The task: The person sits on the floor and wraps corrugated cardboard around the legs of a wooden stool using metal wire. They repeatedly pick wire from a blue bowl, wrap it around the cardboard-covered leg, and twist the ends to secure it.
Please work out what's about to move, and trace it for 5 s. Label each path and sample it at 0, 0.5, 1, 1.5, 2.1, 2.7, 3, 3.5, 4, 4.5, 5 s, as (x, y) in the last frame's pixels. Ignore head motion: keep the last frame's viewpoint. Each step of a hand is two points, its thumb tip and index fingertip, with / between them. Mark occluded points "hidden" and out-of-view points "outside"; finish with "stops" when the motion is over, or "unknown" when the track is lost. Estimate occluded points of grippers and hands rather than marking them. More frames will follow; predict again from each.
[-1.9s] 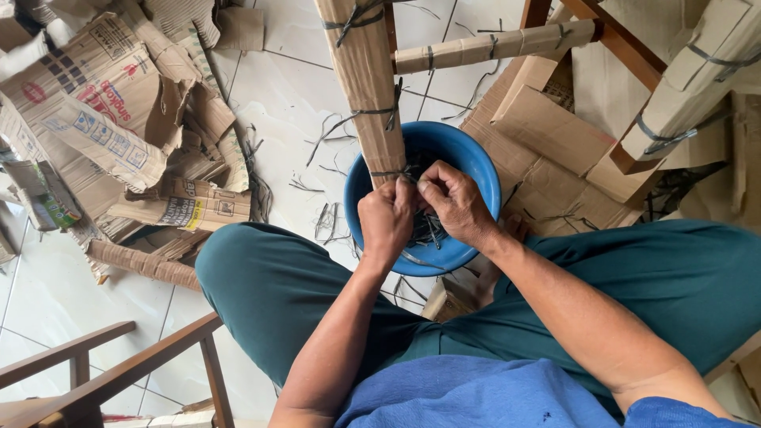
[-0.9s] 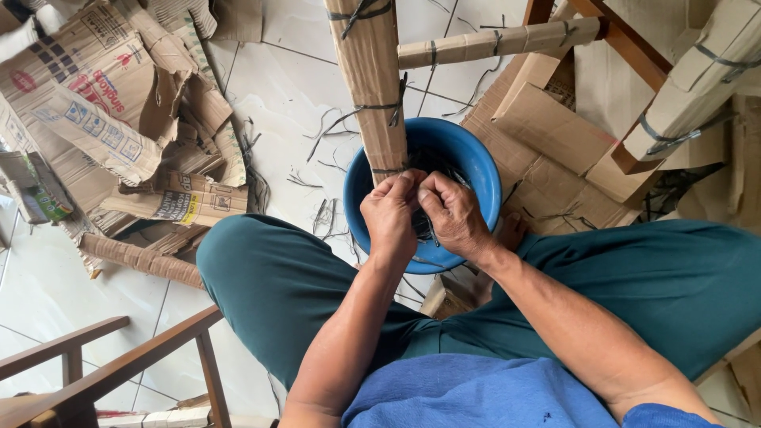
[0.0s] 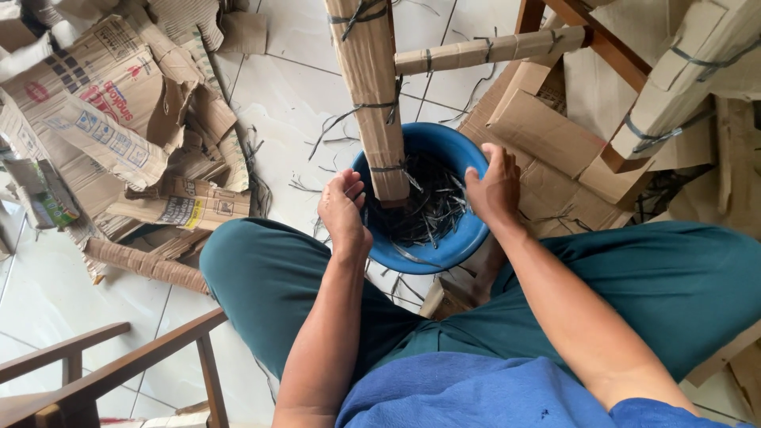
wooden chair: (493, 53) (493, 53) (493, 53) (493, 53) outside outside outside outside outside outside outside
blue plastic bowl of wire ties: (422, 199) (386, 214) (322, 219) stops
flat rectangular cardboard piece: (559, 139) (559, 139) (559, 139) (567, 145) (555, 152) (688, 158) (620, 138) stops
left hand: (341, 176)/(351, 172) (347, 162)/(355, 155) (322, 147)/(318, 136) (377, 129)/(320, 95) (373, 98)/(349, 84) (377, 88)/(359, 89) (380, 93)/(364, 105) (382, 56)/(369, 72) (348, 49)/(368, 52) (329, 41)/(357, 74) (310, 68)/(335, 109)
right hand: (472, 172)/(485, 149) (443, 221)/(454, 202) (385, 234)/(394, 218) (511, 159)/(527, 126) (535, 172)/(551, 136) (635, 155)/(650, 113) (654, 113)/(642, 120) outside outside outside outside

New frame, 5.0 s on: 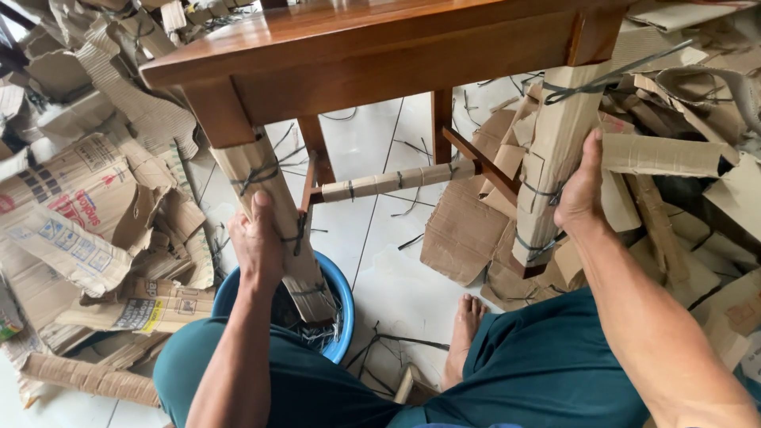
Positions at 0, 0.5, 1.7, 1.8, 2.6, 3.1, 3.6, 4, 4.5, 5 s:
wooden chair: (398, 119) (469, 122) (498, 126) (497, 124) (530, 130) (493, 131) (451, 132) (431, 134) (421, 120) (462, 144)
left hand: (266, 190)/(290, 217) (408, 231)/(382, 183) (507, 227)/(515, 187) (408, 128)/(382, 104) (394, 120)/(394, 125) (355, 160)/(351, 163) (302, 163)/(306, 166) (283, 168)/(284, 174) (273, 174)/(261, 190) (308, 196)/(297, 213)
right hand: (599, 112)/(586, 111) (669, 106)/(605, 118) (567, 189)/(555, 157) (588, 187)/(578, 129) (711, 106)/(717, 93) (609, 167)/(632, 117) (587, 160)/(595, 126) (608, 116)/(586, 105) (596, 96)/(572, 74) (673, 140)/(641, 113)

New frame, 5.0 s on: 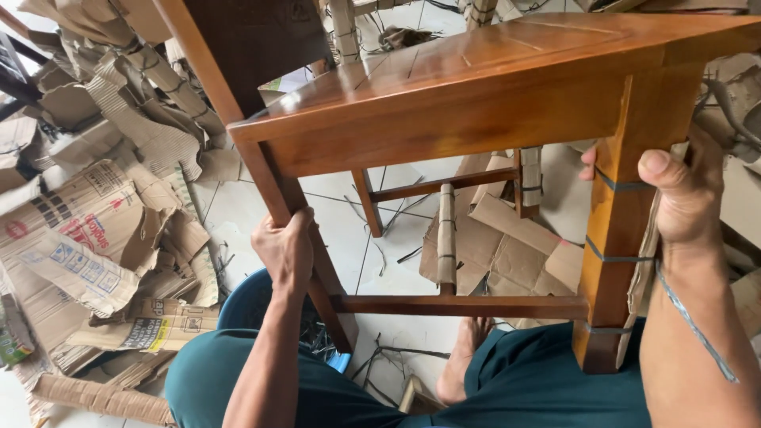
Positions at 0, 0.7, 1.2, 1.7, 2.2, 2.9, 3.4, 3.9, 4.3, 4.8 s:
wooden chair: (452, 160) (380, 151) (380, 151) (386, 150) (387, 155) (387, 176) (391, 177) (390, 180) (392, 182) (398, 166)
left hand: (307, 215)/(297, 233) (252, 222)/(249, 241) (258, 215)/(258, 222) (250, 229)/(294, 266) (274, 225)/(288, 260) (275, 231)/(285, 256) (277, 228)/(289, 257) (277, 231)/(288, 263) (281, 235)/(286, 262) (285, 231)/(287, 245)
right hand: (640, 156)/(613, 131) (544, 118)/(515, 115) (564, 113)/(568, 136) (576, 214)/(588, 249) (570, 199)/(577, 230) (571, 193)/(568, 215) (572, 197)/(570, 218) (574, 190)/(575, 214) (575, 193)/(579, 221) (574, 227)/(575, 248)

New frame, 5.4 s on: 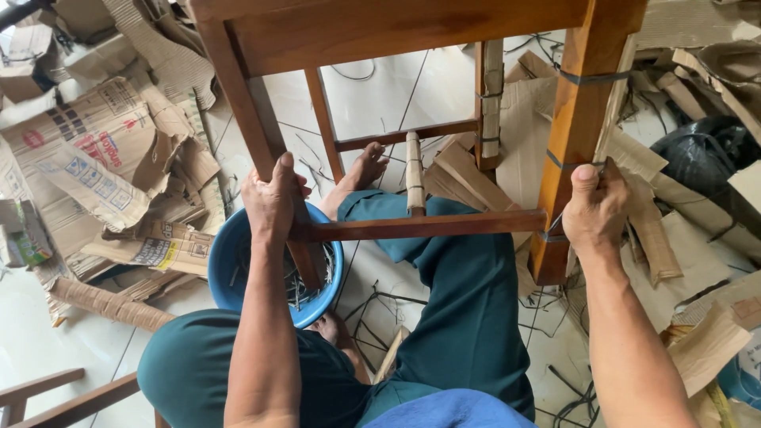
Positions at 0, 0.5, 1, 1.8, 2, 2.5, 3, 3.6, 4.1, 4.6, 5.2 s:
wooden chair: (410, 95) (404, 87) (394, 77) (395, 102) (394, 114) (410, 113) (444, 137) (466, 142) (458, 137) (461, 135) (403, 113)
ribbed folded cardboard strip: hidden hidden hidden hidden hidden hidden (708, 426) (708, 426) (708, 426) outside (694, 352)
long smooth cardboard strip: hidden hidden hidden hidden hidden hidden (696, 361) (708, 362) (658, 283) stops
left hand: (288, 151)/(302, 184) (288, 137)/(307, 172) (282, 121)/(285, 148) (289, 148)/(293, 149) (291, 156)/(290, 145) (324, 154)/(269, 127) (377, 172)/(377, 169) (396, 165)/(390, 172) (387, 163)/(385, 172) (395, 166)/(390, 170) (383, 174)/(383, 176)
right hand: (588, 172)/(583, 187) (583, 150)/(577, 163) (584, 119)/(581, 148) (588, 111)/(575, 128) (590, 116)/(580, 137) (605, 196)/(596, 163) (601, 329)/(598, 325) (633, 406)/(669, 421) (664, 390)/(668, 381) (651, 361)/(654, 372) (720, 367)/(723, 376)

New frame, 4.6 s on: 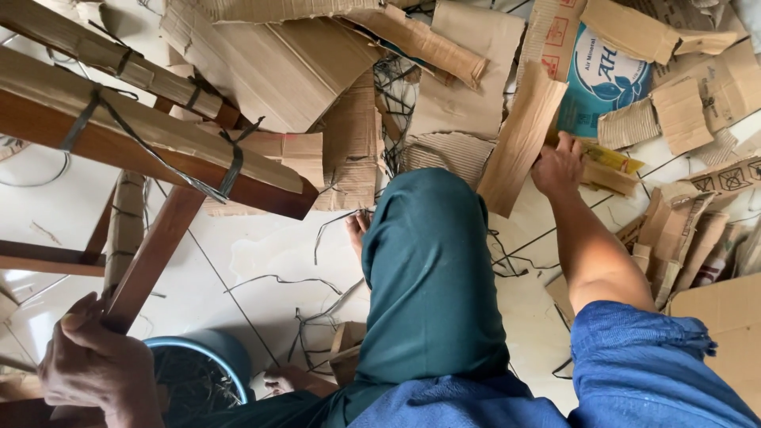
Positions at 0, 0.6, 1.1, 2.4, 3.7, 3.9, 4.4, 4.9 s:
wooden chair: (119, 190) outside outside stops
blue plastic bowl of wire ties: (188, 383) (188, 383) (188, 383) (173, 406) (153, 372) (153, 372) (196, 336) (261, 306)
ribbed folded cardboard strip: (597, 172) (549, 113) hidden (129, 302) (112, 303) (112, 300) (109, 309) (111, 310)
left hand: (59, 318)/(97, 296) (67, 330)/(86, 317) outside/(68, 369) (254, 362)/(228, 364) (143, 302)/(95, 291) (157, 302)/(99, 285) stops
right hand: (527, 152)/(538, 154) (570, 112)/(579, 113) unknown

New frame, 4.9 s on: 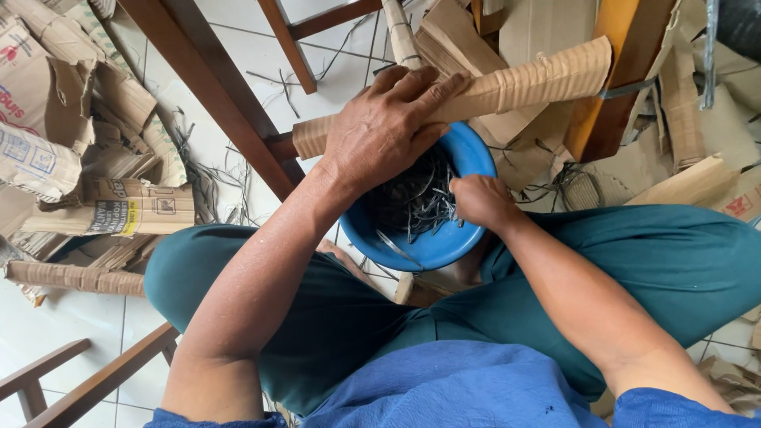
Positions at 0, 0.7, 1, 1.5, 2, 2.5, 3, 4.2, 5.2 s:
dark wire tie: hidden hidden (421, 197) (475, 160) (437, 181) (439, 163) (472, 143) (377, 71) (379, 74)
left hand: (444, 127)/(461, 72) (444, 127)/(459, 74) (445, 125)/(458, 76) (450, 112)/(462, 76) (455, 114)/(460, 79) stops
right hand: (466, 196)/(463, 198) (388, 251)/(400, 251) (413, 186)/(408, 195) (478, 163)/(457, 153) (442, 183)/(428, 178) (427, 167)/(440, 169) (475, 135)/(464, 146) (475, 185)/(477, 191) (387, 196)/(387, 205)

